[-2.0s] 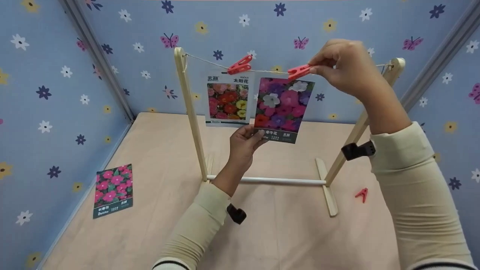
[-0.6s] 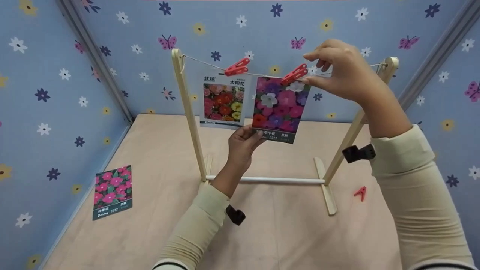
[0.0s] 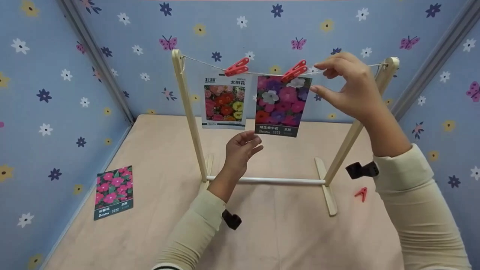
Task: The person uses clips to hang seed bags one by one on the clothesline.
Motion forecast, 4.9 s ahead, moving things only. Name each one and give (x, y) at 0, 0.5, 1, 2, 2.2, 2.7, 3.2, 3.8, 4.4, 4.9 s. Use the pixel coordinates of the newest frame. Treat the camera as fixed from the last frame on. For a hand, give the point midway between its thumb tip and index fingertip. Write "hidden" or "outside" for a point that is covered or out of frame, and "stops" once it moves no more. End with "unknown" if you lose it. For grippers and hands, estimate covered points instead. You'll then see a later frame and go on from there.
left hand: (253, 133) (246, 139) (240, 145) (213, 161) (206, 163) (189, 166) (173, 171) (154, 174) (125, 183) (102, 194)
right hand: (308, 76) (314, 96) (320, 125) (346, 159) (352, 162) (363, 166) (367, 172) (374, 178) (377, 185) (373, 189)

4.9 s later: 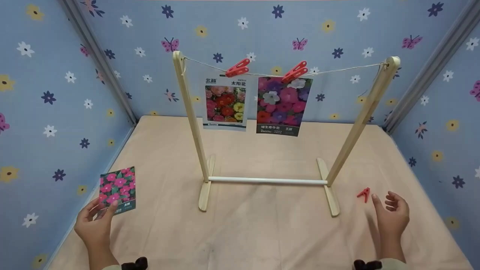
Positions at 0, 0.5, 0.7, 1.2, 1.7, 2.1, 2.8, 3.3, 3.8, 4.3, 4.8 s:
green seed packet with pink flowers: (117, 191) (117, 191) (117, 191) (117, 191) (118, 191) (118, 190) (119, 189) (135, 192) (143, 196) stops
left hand: (105, 194) (96, 202) (99, 204) (105, 207) (106, 208) (105, 208) (107, 209) (116, 210) (117, 211) (122, 206) (121, 206)
right hand: (375, 189) (367, 191) (367, 190) (363, 192) (359, 192) (359, 194) (368, 194) (361, 195) stops

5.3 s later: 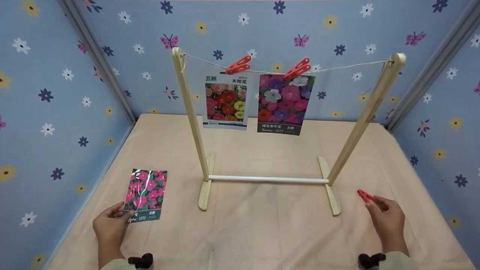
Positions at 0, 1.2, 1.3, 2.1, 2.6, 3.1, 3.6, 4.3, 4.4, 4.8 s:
green seed packet with pink flowers: (145, 195) (146, 190) (145, 190) (153, 187) (165, 186) (185, 184) (208, 177) (241, 172) (247, 172) (261, 169)
red plastic clip: (365, 197) (366, 196) (366, 195) (374, 189) (374, 185) (378, 179) (378, 173) (375, 164) (375, 163) (373, 157)
left hand: (123, 204) (124, 198) (122, 198) (133, 198) (147, 197) (165, 194) (187, 188) (217, 182) (222, 182) (234, 177)
right hand: (364, 194) (366, 193) (366, 193) (373, 189) (375, 183) (378, 178) (379, 172) (376, 163) (376, 161) (375, 154)

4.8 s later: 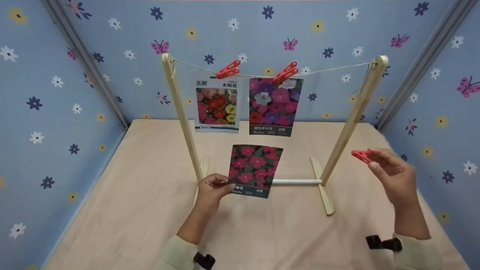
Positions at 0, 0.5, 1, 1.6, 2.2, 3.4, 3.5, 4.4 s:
green seed packet with pink flowers: (254, 171) (273, 163) (290, 148) (302, 127) (313, 114) (327, 110) stops
red plastic clip: (362, 156) (363, 144) (364, 129) (364, 102) (356, 77) (346, 66) (345, 67) (344, 72)
left hand: (228, 180) (243, 171) (259, 159) (269, 142) (280, 133) (297, 129) stops
right hand: (363, 153) (366, 141) (367, 126) (370, 99) (366, 73) (355, 55) (353, 56) (348, 67)

